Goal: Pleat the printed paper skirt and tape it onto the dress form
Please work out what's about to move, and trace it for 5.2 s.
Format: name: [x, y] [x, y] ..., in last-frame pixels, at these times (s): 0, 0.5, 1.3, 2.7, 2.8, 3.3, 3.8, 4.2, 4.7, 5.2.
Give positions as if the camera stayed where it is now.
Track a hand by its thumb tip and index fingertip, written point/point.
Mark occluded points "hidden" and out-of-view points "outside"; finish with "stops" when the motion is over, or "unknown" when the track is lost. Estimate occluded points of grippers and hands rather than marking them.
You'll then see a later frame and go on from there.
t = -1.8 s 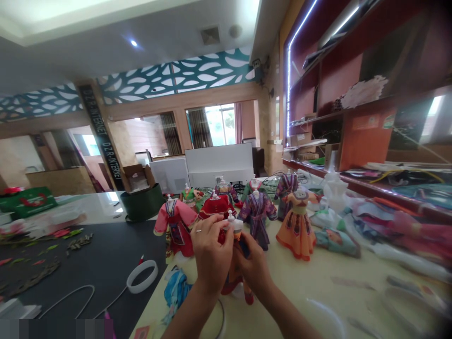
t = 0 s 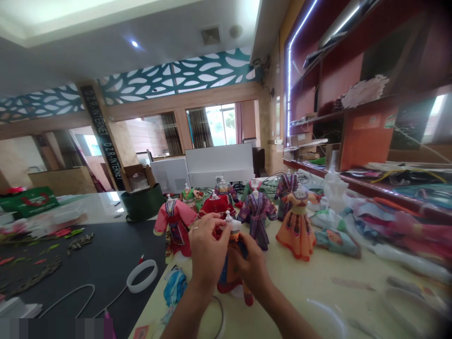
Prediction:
left hand: [227, 223]/[226, 225] [227, 223]/[225, 224] [227, 225]/[227, 227] [230, 222]/[230, 215] [231, 222]/[230, 215] [227, 218]/[228, 213] [221, 226]/[221, 219] [229, 241]/[227, 226] [225, 243]/[223, 232] [143, 285]/[151, 279]
right hand: [233, 246]/[231, 236] [233, 247]/[230, 236] [234, 245]/[231, 236] [234, 246]/[231, 234] [234, 245]/[231, 234] [234, 247]/[230, 234] [234, 247]/[231, 232] [232, 248]/[234, 227] [236, 247]/[241, 220] [255, 236]/[259, 220]

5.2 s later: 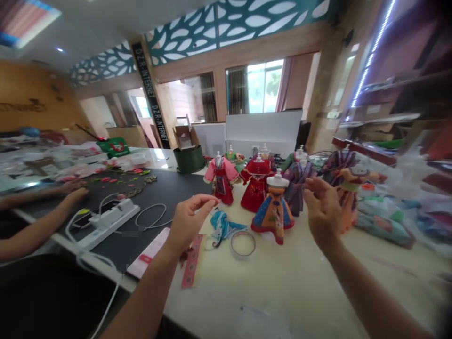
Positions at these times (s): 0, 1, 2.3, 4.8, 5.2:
blue floral printed fabric piece: [223, 226] [223, 226] [226, 228] [305, 289] [263, 281]
pink printed strip: [191, 262] [192, 251] stops
left hand: [215, 201]/[218, 201] [183, 261]/[184, 262] [225, 207]/[224, 204] unknown
right hand: [303, 191]/[309, 180] [277, 269]/[273, 262] [278, 266]/[273, 263] [331, 272]/[314, 254] [319, 313]/[309, 267]

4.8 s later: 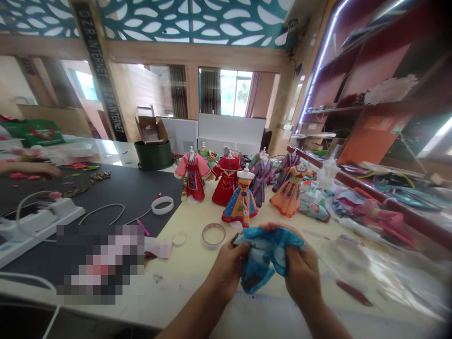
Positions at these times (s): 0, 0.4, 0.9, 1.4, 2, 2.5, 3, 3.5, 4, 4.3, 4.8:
blue floral printed fabric piece: [263, 254] [232, 255] [248, 274] [246, 280] [245, 288] [245, 291] [246, 294] [250, 309] [248, 314] [255, 308] [225, 266]
right hand: [281, 236]/[270, 226] [272, 269]/[267, 239] [270, 241]/[264, 242] [276, 241]/[274, 250] [276, 249]/[272, 246] [256, 256]/[259, 264] [266, 257]/[266, 256] [264, 279]/[260, 282] [278, 269]/[278, 285] [288, 269]/[284, 283] [260, 248]/[257, 253]

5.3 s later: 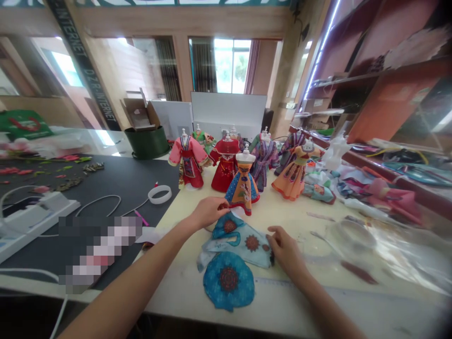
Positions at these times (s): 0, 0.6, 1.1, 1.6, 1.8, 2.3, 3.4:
blue floral printed fabric piece: [234, 256] [240, 261] [241, 262] [243, 261] [243, 260] [247, 263] [247, 267]
left hand: [229, 209]/[230, 209] [244, 218]/[255, 213] [242, 221]/[249, 214] [244, 220]/[251, 214] [244, 222]/[252, 217] [249, 225]/[252, 215] [251, 231]/[254, 217]
right hand: [269, 236]/[268, 232] [281, 246]/[277, 241] [283, 246]/[279, 240] [284, 239]/[277, 242] [282, 241]/[277, 246] [282, 245]/[279, 241] [266, 237]/[264, 229]

